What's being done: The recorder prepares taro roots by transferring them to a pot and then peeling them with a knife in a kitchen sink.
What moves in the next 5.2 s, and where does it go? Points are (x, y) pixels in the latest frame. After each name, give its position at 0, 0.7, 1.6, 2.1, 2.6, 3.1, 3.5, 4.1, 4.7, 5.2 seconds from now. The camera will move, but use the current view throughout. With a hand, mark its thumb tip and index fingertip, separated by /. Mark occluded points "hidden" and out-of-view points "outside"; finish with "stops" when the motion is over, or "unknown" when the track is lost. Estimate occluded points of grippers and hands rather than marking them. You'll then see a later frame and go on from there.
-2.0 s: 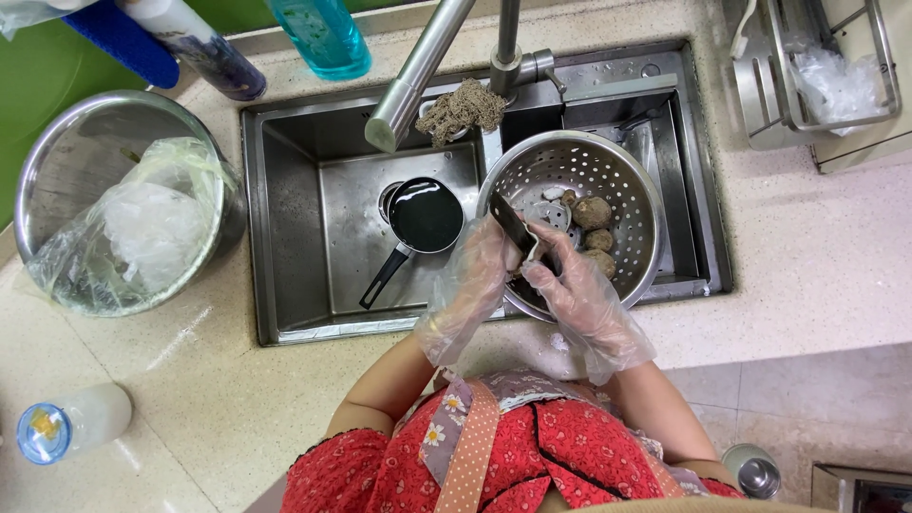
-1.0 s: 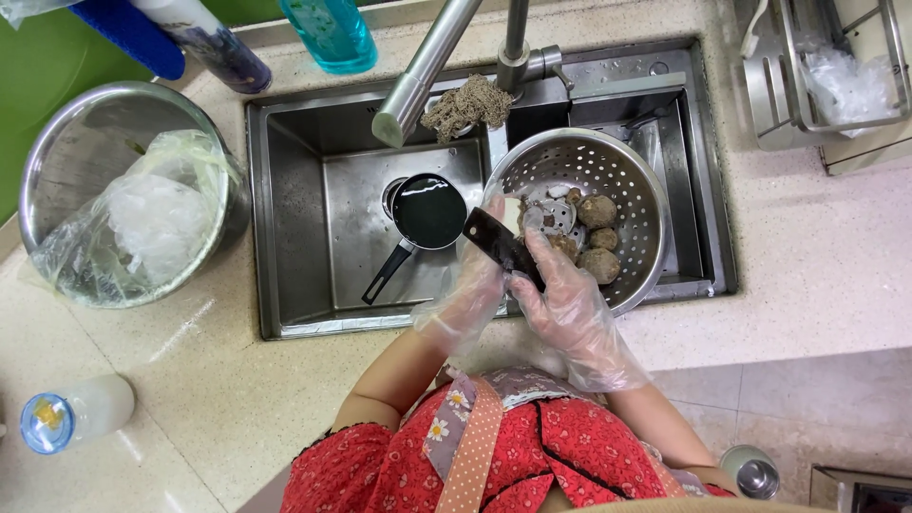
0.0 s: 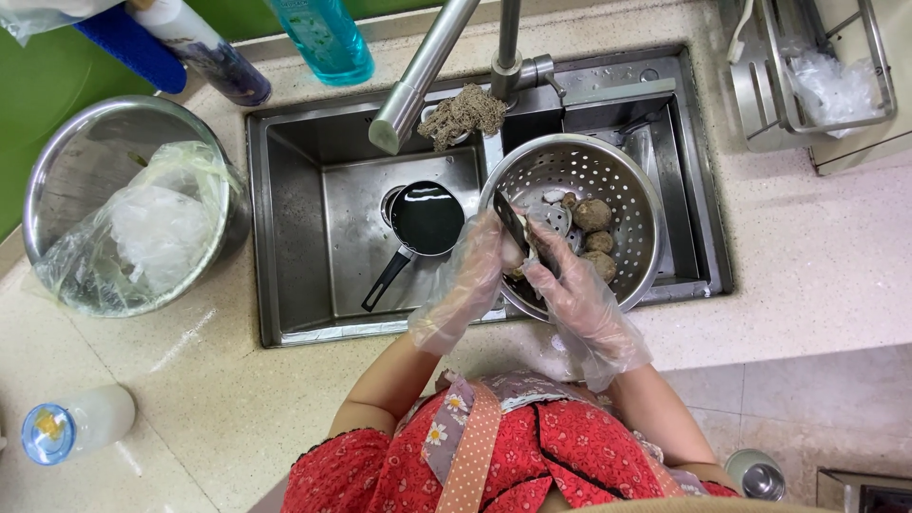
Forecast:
dark-bladed kitchen knife: (527, 245) (566, 249) (516, 260) (535, 246) (539, 245) (536, 248) (559, 241) (516, 262) (525, 250) (538, 246)
peeled white taro root: (512, 245) (501, 230) (508, 230) (518, 253) (506, 241) (515, 250) (503, 226) (508, 227) (516, 227) (519, 248)
left hand: (496, 211)/(523, 220) (477, 195)/(515, 206) (491, 206)/(510, 209) (505, 213)/(527, 220) (494, 210)/(510, 217) (505, 222)/(520, 220) (481, 194)/(520, 206) (496, 198)/(523, 208) (500, 198)/(522, 208) (520, 221)/(532, 211)
right hand: (529, 268)/(535, 221) (570, 227)/(551, 231) (514, 283)/(528, 232) (537, 270)/(540, 226) (545, 255)/(547, 221) (539, 271)/(535, 234) (560, 248)/(552, 230) (512, 285)/(528, 228) (524, 277)/(536, 226) (539, 271)/(535, 222)

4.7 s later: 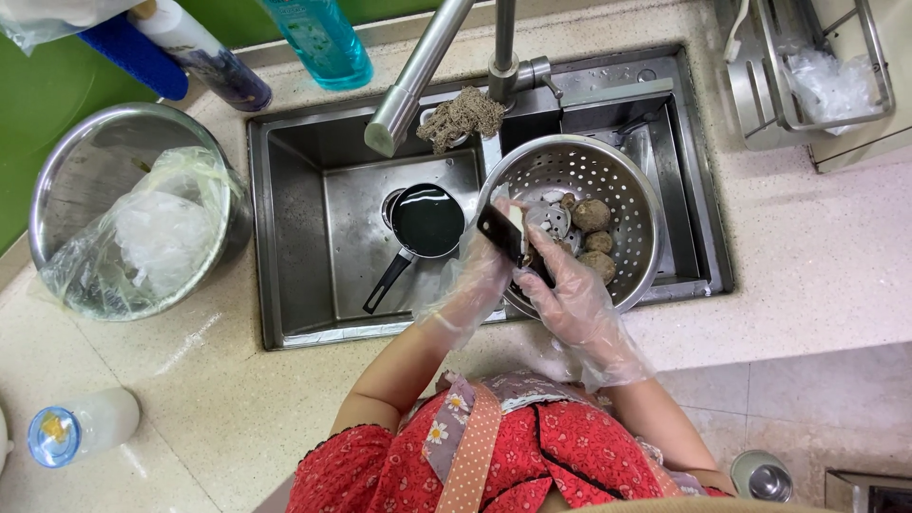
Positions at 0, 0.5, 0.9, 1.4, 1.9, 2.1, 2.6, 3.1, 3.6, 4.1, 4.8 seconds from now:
dark-bladed kitchen knife: (523, 251) (536, 246) (550, 243) (513, 261) (534, 236) (554, 236) (524, 258) (530, 237) (563, 239) (529, 259) (520, 251)
peeled white taro root: (514, 228) (517, 249) (512, 250) (506, 223) (512, 242) (514, 232) (502, 233) (508, 236) (505, 232) (519, 235) (515, 233)
left hand: (498, 199)/(521, 208) (518, 221)/(530, 211) (498, 209)/(527, 233) (494, 198)/(515, 206) (502, 214)/(525, 220) (492, 204)/(523, 210) (471, 186)/(516, 213) (480, 194)/(516, 215) (472, 183)/(529, 208) (494, 213)/(536, 220) (533, 244)/(529, 216)
right hand: (522, 278)/(535, 227) (537, 272)/(533, 223) (547, 249)/(542, 229) (510, 287)/(523, 225) (522, 260)/(535, 223) (553, 247)/(561, 205) (540, 277)/(546, 225) (535, 267)/(536, 232) (567, 249)/(567, 218) (536, 281)/(545, 223) (528, 268)/(539, 212)

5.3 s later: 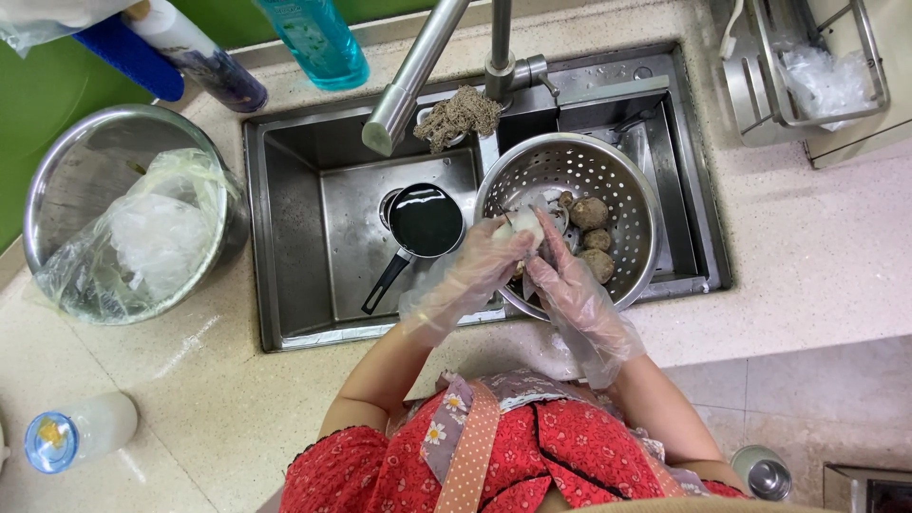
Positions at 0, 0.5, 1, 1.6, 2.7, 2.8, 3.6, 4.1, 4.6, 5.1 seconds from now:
dark-bladed kitchen knife: (523, 251) (552, 255) (552, 241) (493, 258) (379, 237) (378, 237) (394, 253) (402, 247) (509, 237) (637, 280)
peeled white taro root: (520, 229) (513, 244) (524, 230) (500, 243) (418, 223) (415, 223) (413, 234) (428, 225) stops
left hand: (532, 238)/(527, 221) (507, 254)/(535, 210) (518, 229)/(521, 220) (477, 227)/(484, 240) (376, 214)/(392, 207) (374, 215)/(390, 206) (378, 227)/(399, 230) (384, 220)/(408, 226) (460, 202)/(452, 191) (520, 252)/(520, 249)
right hand: (529, 262)/(539, 208) (562, 250)/(536, 219) (560, 252)/(549, 230) (497, 278)/(504, 233) (378, 243)/(386, 223) (378, 244)/(388, 222) (389, 247)/(397, 231) (401, 232)/(400, 235) (511, 232)/(502, 237) (662, 265)/(632, 244)

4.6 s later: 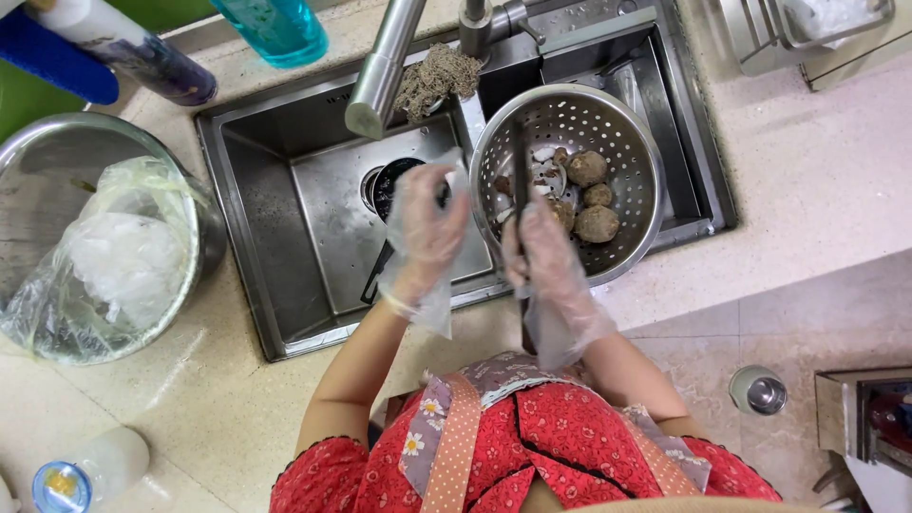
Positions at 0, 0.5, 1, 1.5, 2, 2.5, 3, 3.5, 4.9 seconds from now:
dark-bladed kitchen knife: (523, 214) (663, 241) (600, 235) (569, 233) (585, 216) (552, 236) (554, 230) (554, 220) (569, 232)
brown taro root: (513, 232) (531, 224) (553, 208) (547, 208) (550, 207) (525, 198) (529, 212) (533, 219) (519, 234)
left hand: (463, 182)/(452, 171) (527, 224)/(527, 221) (555, 200)/(576, 180) (535, 200)/(549, 184) (544, 197)/(552, 192) (509, 181)/(528, 182) (530, 219)/(531, 179) (524, 192)/(532, 178) (523, 204)/(521, 198)
right hand: (529, 210)/(513, 214) (693, 223)/(652, 203) (612, 253)/(596, 204) (568, 258)/(577, 203) (599, 212)/(572, 200) (553, 257)/(560, 201) (558, 257)/(558, 205) (560, 246)/(552, 211) (574, 234)/(556, 223)

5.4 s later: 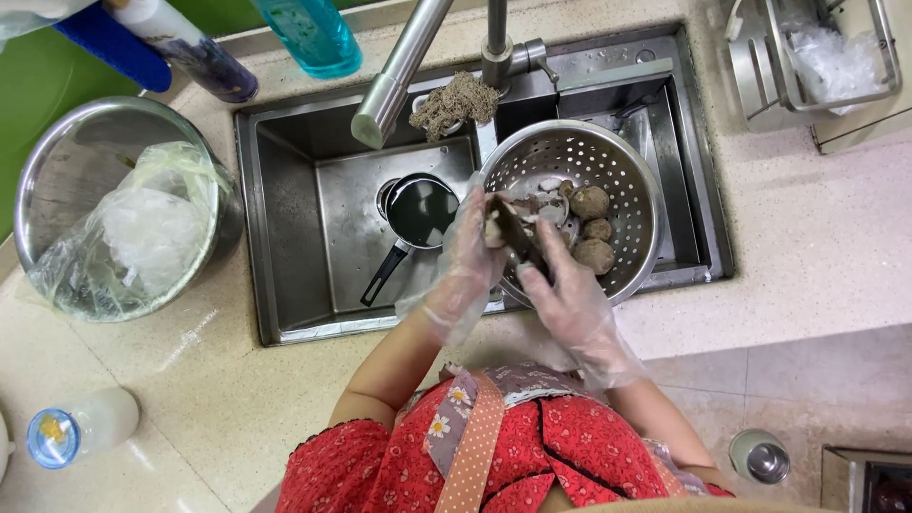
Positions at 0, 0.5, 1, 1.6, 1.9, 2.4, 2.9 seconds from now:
dark-bladed kitchen knife: (527, 249) (521, 251) (526, 256) (525, 257) (536, 251) (567, 254) (522, 260)
brown taro root: (497, 227) (509, 231) (516, 236) (515, 237) (515, 249) (504, 232) (512, 222)
left hand: (474, 189)/(502, 199) (482, 212)/(504, 217) (486, 214)/(513, 216) (484, 219)/(510, 214) (502, 213)/(527, 227) (484, 195)/(516, 206) (493, 203)/(513, 203)
right hand: (532, 259)/(546, 223) (515, 277)/(531, 233) (523, 281)/(538, 230) (525, 283)/(538, 229) (539, 275)/(539, 234) (577, 228)/(543, 228) (518, 281)/(538, 225)

